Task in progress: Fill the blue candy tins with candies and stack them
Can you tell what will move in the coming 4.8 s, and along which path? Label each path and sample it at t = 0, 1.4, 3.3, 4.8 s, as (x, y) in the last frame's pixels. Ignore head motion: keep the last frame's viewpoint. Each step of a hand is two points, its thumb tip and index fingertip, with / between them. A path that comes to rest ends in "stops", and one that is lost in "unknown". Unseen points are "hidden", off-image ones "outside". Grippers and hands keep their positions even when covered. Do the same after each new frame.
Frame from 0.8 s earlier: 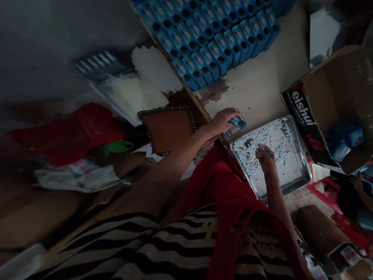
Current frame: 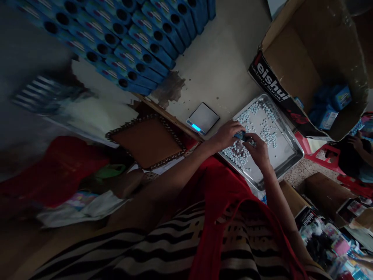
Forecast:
blue candy tin: (241, 136) (201, 114) outside hidden
metal tray of candies: (262, 142) (262, 142) (262, 142) (257, 136)
left hand: (239, 137)/(246, 133) (160, 121)/(151, 108) outside (228, 124)/(241, 113)
right hand: (243, 142)/(244, 137) (224, 114)/(224, 115) (258, 137)/(253, 142) (272, 172)/(275, 171)

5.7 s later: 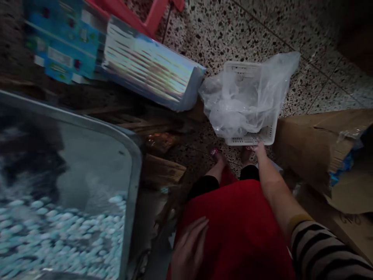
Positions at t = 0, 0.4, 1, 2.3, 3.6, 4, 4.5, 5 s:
blue candy tin: hidden hidden hidden hidden hidden hidden (90, 229) (69, 232)
white basket with clear plastic liner: (249, 103) (256, 111) (244, 150) stops
left hand: (201, 231)/(210, 221) (187, 251)/(196, 237) (145, 230)/(141, 217) outside unknown
right hand: (254, 135)/(255, 136) (267, 129)/(272, 125) (168, 188)/(151, 206) unknown

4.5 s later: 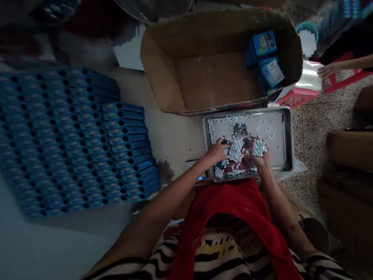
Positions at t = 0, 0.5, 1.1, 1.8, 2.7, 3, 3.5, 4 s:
blue candy tin: (224, 154) (221, 149) (234, 149) (234, 144) (235, 146) (234, 146) (220, 142) (222, 147)
handful of pale blue candies: (259, 148) (257, 150) (258, 148) (253, 141) (246, 142) hidden hidden hidden
left hand: (225, 155)/(229, 147) (219, 156)/(224, 144) (228, 152)/(234, 146) (233, 146)/(237, 140) (231, 148)/(236, 141) (231, 147)/(234, 142) (220, 145)/(219, 138) (222, 149)/(222, 143)
right hand: (260, 140)/(259, 138) (259, 142)/(259, 141) (260, 139)/(259, 139) (263, 129)/(255, 132) (257, 132)/(248, 141) (249, 138)/(239, 145) (232, 164)/(229, 151) (243, 129)/(245, 133)

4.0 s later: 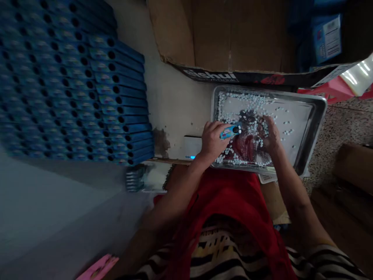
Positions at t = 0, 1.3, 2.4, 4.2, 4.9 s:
blue candy tin: (230, 131) (242, 131) (229, 136) (228, 139) (234, 134)
left hand: (230, 134)/(231, 126) (235, 133)/(241, 126) (230, 141)/(230, 131) (229, 143)/(227, 134) (230, 138)/(233, 130)
right hand: (262, 116)/(262, 122) (267, 126)/(265, 122) (256, 125)/(256, 133) (253, 118)/(253, 125) (263, 118)/(265, 126)

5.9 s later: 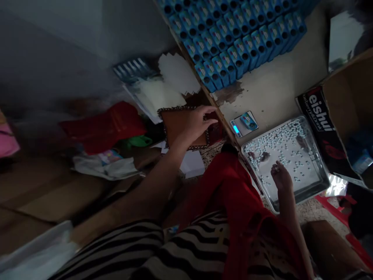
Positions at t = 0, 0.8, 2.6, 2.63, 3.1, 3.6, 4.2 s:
blue candy tin: (361, 165) (361, 165) (361, 165) (361, 165) (348, 162) (338, 162) (305, 163)
left hand: (217, 122)/(217, 110) (207, 131)/(207, 123) (296, 54)/(302, 45) (297, 54)/(304, 42) (264, 95)/(266, 96) (253, 118)/(255, 118) (241, 145)/(245, 146)
right hand: (277, 163)/(277, 163) (264, 130)/(266, 131) (284, 161)/(277, 162) (285, 161)/(279, 162) (346, 160)/(358, 166) (317, 165)/(343, 161) (294, 164)/(315, 163)

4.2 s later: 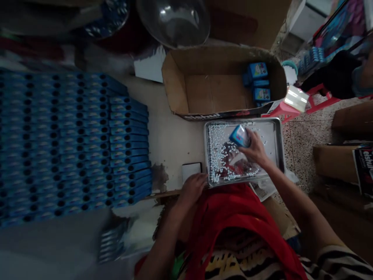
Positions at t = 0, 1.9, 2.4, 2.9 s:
white basket with clear plastic liner: (268, 187) (282, 181) (367, 224) outside
left hand: (204, 181)/(209, 176) (262, 164)/(260, 162) unknown
right hand: (239, 146)/(246, 126) (268, 199)/(266, 199) (320, 245)/(312, 242) outside

